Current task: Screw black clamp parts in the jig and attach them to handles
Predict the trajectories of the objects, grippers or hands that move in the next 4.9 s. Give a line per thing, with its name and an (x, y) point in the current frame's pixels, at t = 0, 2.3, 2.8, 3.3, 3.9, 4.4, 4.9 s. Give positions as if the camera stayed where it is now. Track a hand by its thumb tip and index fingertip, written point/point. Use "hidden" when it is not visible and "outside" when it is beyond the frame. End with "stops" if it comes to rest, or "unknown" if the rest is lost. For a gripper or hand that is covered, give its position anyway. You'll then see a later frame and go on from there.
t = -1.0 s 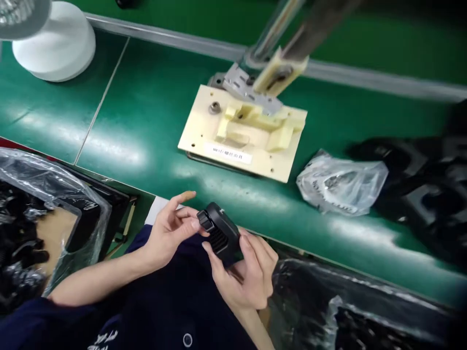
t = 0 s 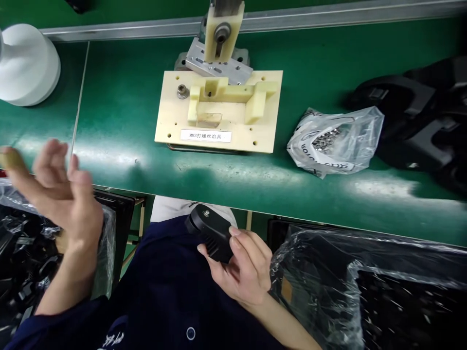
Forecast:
black C-shaped clamp: (212, 231) (255, 162) (247, 205) (309, 230) (247, 248) (194, 241) (183, 227)
black plastic handle housing: hidden (98, 95) (162, 175) (225, 253) (171, 262) (170, 258) (173, 247)
left hand: (115, 174)/(43, 134) (102, 121)/(68, 92) unknown
right hand: (208, 238)/(228, 236) (269, 159)/(237, 147) (277, 213)/(230, 207) (357, 257)/(287, 232) (234, 266)/(234, 261) (196, 251)/(203, 252) (197, 221)/(194, 229)

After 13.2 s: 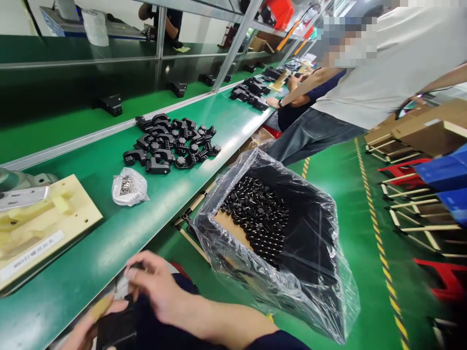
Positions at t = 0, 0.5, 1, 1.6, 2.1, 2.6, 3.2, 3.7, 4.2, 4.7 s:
black C-shaped clamp: hidden outside (84, 336) (82, 335) (88, 339) outside outside (98, 262) (29, 213) (23, 215)
black knob with threaded stud: (136, 266) (80, 319) (98, 297) hidden hidden (93, 315) (83, 330) (93, 245) (9, 225) (5, 227)
right hand: (123, 274)/(126, 268) (64, 327)/(70, 325) (83, 300)/(91, 295) (79, 302)/(85, 297) (73, 318)/(71, 315) (93, 313)/(86, 304) (77, 342)/(79, 316) (90, 243)/(77, 260) outside (108, 179)/(112, 180)

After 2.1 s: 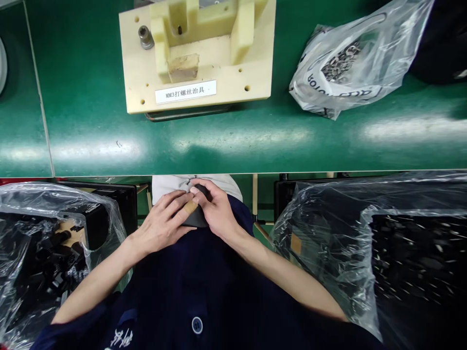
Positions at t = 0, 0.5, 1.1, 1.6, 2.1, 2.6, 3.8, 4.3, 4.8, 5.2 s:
black C-shaped clamp: (196, 209) (182, 206) (185, 210) (249, 171) (200, 47) stops
black knob with threaded stud: hidden (221, 212) (200, 206) (263, 147) (181, 54) stops
small silver screw: hidden hidden hidden hidden hidden hidden (461, 36) (240, 160) (200, 178) (196, 185)
left hand: (194, 224)/(200, 201) (179, 191)/(185, 193) (185, 203)/(182, 184) (187, 209)/(184, 182) (184, 201)/(186, 183) (155, 185)/(140, 162) (181, 191)/(178, 166) (208, 159)/(210, 151) (198, 171)/(196, 160) (193, 178)/(187, 159)
right hand: (191, 187)/(188, 182) (222, 211)/(217, 197) (196, 212)/(197, 192) (269, 143)/(227, 150) (175, 58)/(173, 35) (363, 22)/(351, 36) outside/(451, 29) (257, 160)/(244, 159) (205, 186)/(202, 192) (202, 185)/(195, 190)

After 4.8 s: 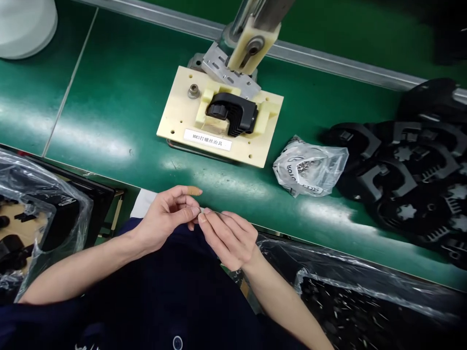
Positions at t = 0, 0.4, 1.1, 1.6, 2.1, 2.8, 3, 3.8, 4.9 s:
small silver screw: (201, 210) (195, 215) (193, 214) (199, 225) (224, 157) (238, 76) stops
left hand: (206, 206)/(202, 194) (197, 209)/(193, 189) (188, 216)/(191, 187) (191, 226)/(197, 197) (199, 163)/(211, 149) (212, 80)/(235, 47) (220, 77)/(248, 36) (225, 76)/(260, 27) (224, 76)/(262, 17)
right hand: (202, 218)/(196, 221) (197, 215)/(191, 218) (198, 214)/(194, 216) (197, 227)/(194, 231) (225, 155)/(219, 160) (237, 79)/(226, 82) (236, 76)/(224, 83) (242, 68)/(234, 94) (240, 74)/(236, 93)

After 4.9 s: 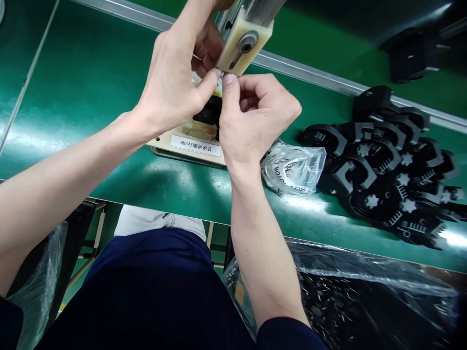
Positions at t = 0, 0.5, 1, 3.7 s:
left hand: (211, 76)/(252, 7) (216, 80)/(253, 14) (222, 77)/(252, 0) (129, 163)/(134, 149)
right hand: (226, 74)/(222, 95) (228, 66)/(224, 95) (226, 77)/(224, 99) (253, 122)/(263, 64)

